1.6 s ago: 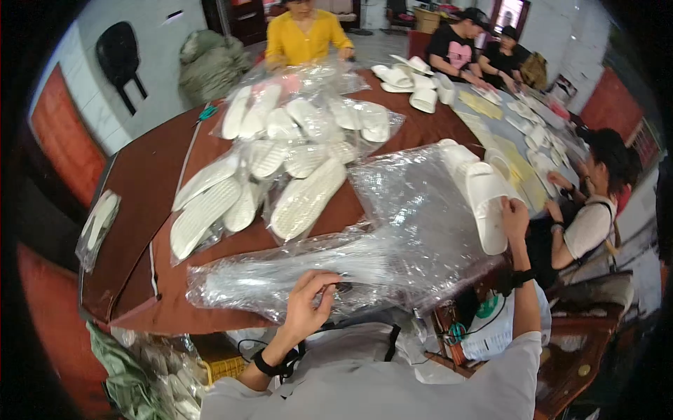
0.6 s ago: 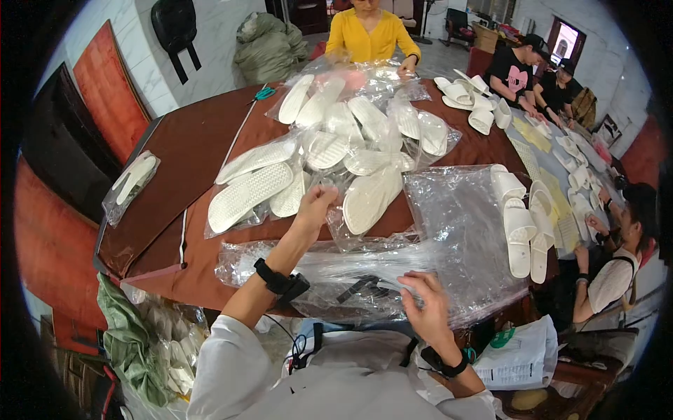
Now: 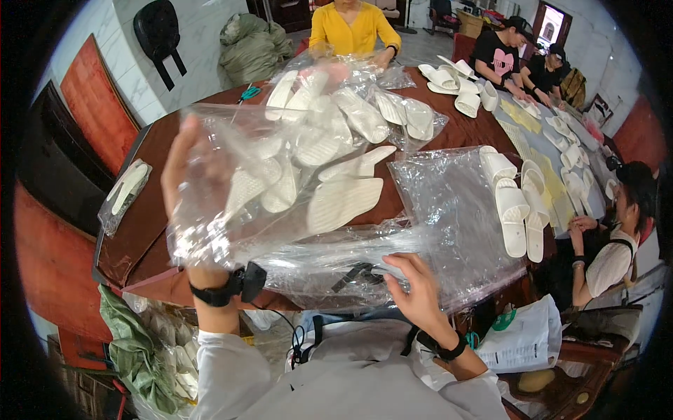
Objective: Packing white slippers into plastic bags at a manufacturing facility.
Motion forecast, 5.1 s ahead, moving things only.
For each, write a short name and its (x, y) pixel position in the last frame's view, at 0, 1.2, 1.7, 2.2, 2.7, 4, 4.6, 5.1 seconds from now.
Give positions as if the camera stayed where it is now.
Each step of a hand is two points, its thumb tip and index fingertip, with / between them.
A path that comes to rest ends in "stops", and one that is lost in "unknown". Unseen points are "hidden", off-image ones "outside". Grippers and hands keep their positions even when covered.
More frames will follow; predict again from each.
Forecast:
clear plastic bag: (252, 184) (377, 236) (372, 254) (370, 257) (374, 263) (372, 257) (365, 249) (358, 251)
left hand: (191, 154)/(201, 124) (335, 242)/(317, 193) (325, 235)/(321, 213) (312, 198)/(323, 200) (323, 198)/(334, 200) (284, 182)/(291, 182) (265, 184)/(271, 183) (269, 192)/(273, 195)
right hand: (392, 276)/(390, 261) (410, 276)/(415, 279) (413, 284)/(420, 288) (426, 292)/(435, 297) (461, 222)/(455, 216) (451, 256)/(448, 250) (466, 268)/(468, 267) (403, 334)/(412, 318)

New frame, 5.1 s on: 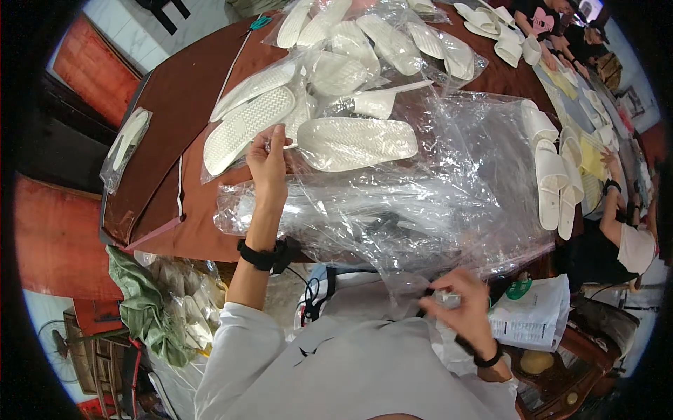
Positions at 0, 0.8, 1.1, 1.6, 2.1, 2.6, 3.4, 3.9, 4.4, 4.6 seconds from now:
clear plastic bag: (384, 199) (380, 207) (401, 185) (412, 184) (464, 180) (479, 184) (483, 181) (494, 185) (493, 178) (493, 178)
left hand: (279, 127)/(284, 130) (284, 138)/(292, 138) (295, 133)/(282, 111) (379, 86)/(366, 84) (432, 79)/(416, 64) (446, 153)/(437, 106) (430, 150)/(431, 130) (456, 157)/(450, 132) (305, 189)/(301, 145) (262, 197)/(254, 169)
right hand: (426, 302)/(439, 285) (413, 313)/(412, 306) (505, 226)/(508, 220) (494, 226)/(497, 224) (530, 232)/(527, 234) (540, 226)/(540, 230) (559, 172)/(557, 186) (548, 184)/(544, 196) (531, 218)/(537, 201) (489, 234)/(493, 216)

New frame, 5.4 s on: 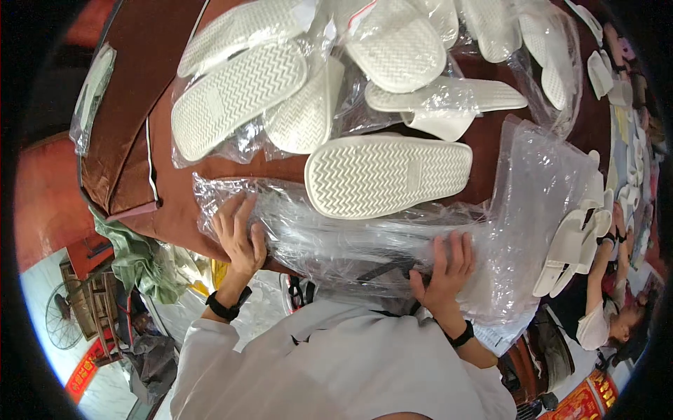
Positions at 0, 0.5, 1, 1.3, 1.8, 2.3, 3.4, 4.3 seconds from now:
white slipper: (387, 176) (387, 176) (387, 176) (387, 176) (402, 170) (409, 256) (436, 264) (439, 256)
white slipper: (446, 103) (446, 103) (446, 103) (446, 103) (446, 103) (446, 103) (343, 238) (346, 257)
left hand: (254, 222)/(251, 196) (251, 210)/(248, 186) (255, 207)/(250, 188) (265, 213)/(249, 184) (349, 169)/(351, 141) (335, 251)/(362, 219) (332, 191)/(332, 189) (376, 283)/(390, 280)
right hand: (414, 268)/(439, 238) (417, 259)/(441, 231) (420, 259)/(444, 237) (419, 258)/(440, 235) (406, 290)/(430, 276) (456, 259)/(467, 246) (449, 284)/(462, 258) (419, 269)/(433, 270)

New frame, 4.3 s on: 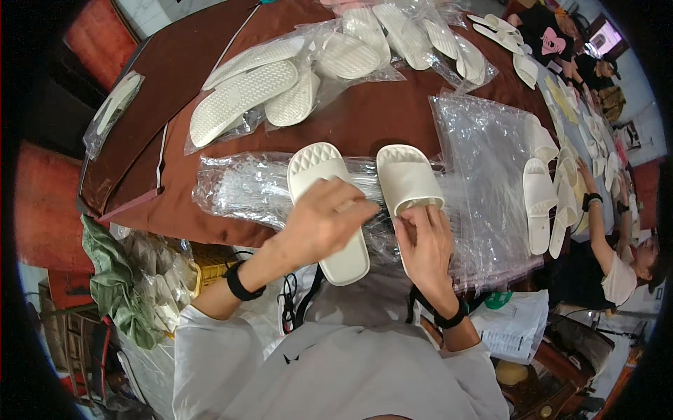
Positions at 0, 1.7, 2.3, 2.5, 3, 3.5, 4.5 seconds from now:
white slipper: (412, 199) (405, 196) (406, 195) (404, 195) (458, 199) (571, 227) (566, 216)
white slipper: (328, 210) (328, 210) (330, 210) (330, 213) (393, 204) (549, 216) (549, 211)
white slipper: (243, 102) (243, 102) (243, 102) (243, 102) (243, 102) (243, 102) (257, 96)
left hand: (357, 215)/(368, 202) (379, 243)/(388, 241) (308, 213)/(316, 178) (312, 210)/(322, 171) (386, 226)/(389, 176) (394, 230)/(405, 203) (217, 116)/(198, 106)
right hand: (399, 222)/(412, 217) (398, 246)/(402, 243) (393, 225)/(409, 204) (371, 216)/(388, 195) (421, 219)/(431, 211) (571, 215)/(570, 223) (412, 245)/(412, 226)

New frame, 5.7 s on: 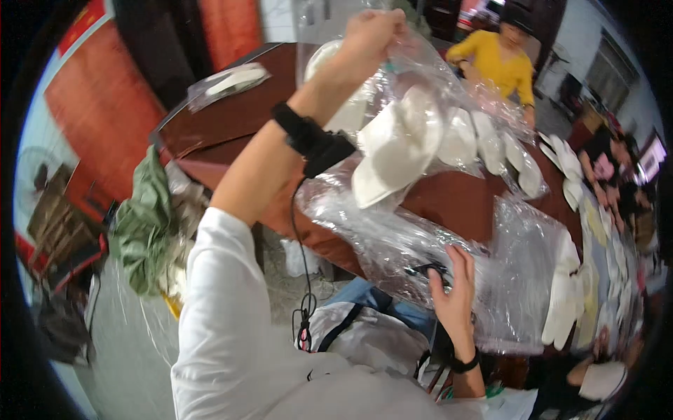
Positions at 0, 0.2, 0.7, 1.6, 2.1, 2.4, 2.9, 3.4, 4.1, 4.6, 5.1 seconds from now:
clear plastic bag with label: (384, 100) (437, 100) (514, 188) (507, 258) (453, 262) (445, 279) (497, 284) (503, 290) stops
white slipper: (334, 89) (346, 163) (419, 181) stops
white slipper: (397, 147) (420, 174) (424, 239) stops
left hand: (403, 15)/(405, 25) (484, 37)/(478, 46) (555, 146)/(540, 147) (455, 168)/(457, 160) (418, 219)/(413, 219) (411, 234)/(416, 233) (486, 259)/(483, 246) (498, 277)/(517, 241) (501, 235)/(510, 215) (346, 219)/(357, 192) (349, 214)/(353, 191)
right hand: (437, 270)/(450, 247) (423, 253)/(463, 218) (502, 227)/(503, 215) (578, 285)/(571, 267) (518, 278)/(509, 275) (490, 327)/(492, 318) (540, 319)/(542, 317) (542, 316)/(559, 307) (530, 311)/(546, 300) (430, 378)/(430, 377) (383, 418)/(384, 410)

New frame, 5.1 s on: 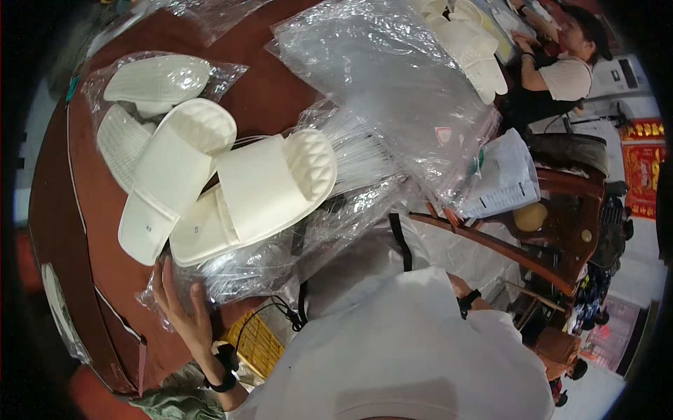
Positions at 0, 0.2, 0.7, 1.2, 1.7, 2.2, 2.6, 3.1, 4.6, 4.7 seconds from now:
white slipper: (175, 178) (175, 178) (175, 178) (175, 178) (179, 184) (193, 195) (212, 210) (202, 208) outside outside
white slipper: (256, 196) (256, 196) (256, 196) (256, 196) (257, 196) (269, 210) (290, 203) (298, 200) outside outside
left hand: (194, 282)/(167, 262) (197, 286)/(170, 264) (198, 298)/(171, 268) (157, 281)/(140, 249) (206, 204)/(206, 200) (212, 203)/(218, 209) (263, 207)/(239, 208) (259, 201)/(243, 200) outside outside
right hand: (435, 278)/(428, 271) (430, 292)/(424, 285) (417, 311)/(411, 304) (396, 304)/(392, 295) (287, 198)/(298, 164) (298, 178)/(299, 171) (310, 156)/(312, 144) (305, 118)/(313, 121) (478, 203)/(483, 185) (467, 214)/(473, 195)

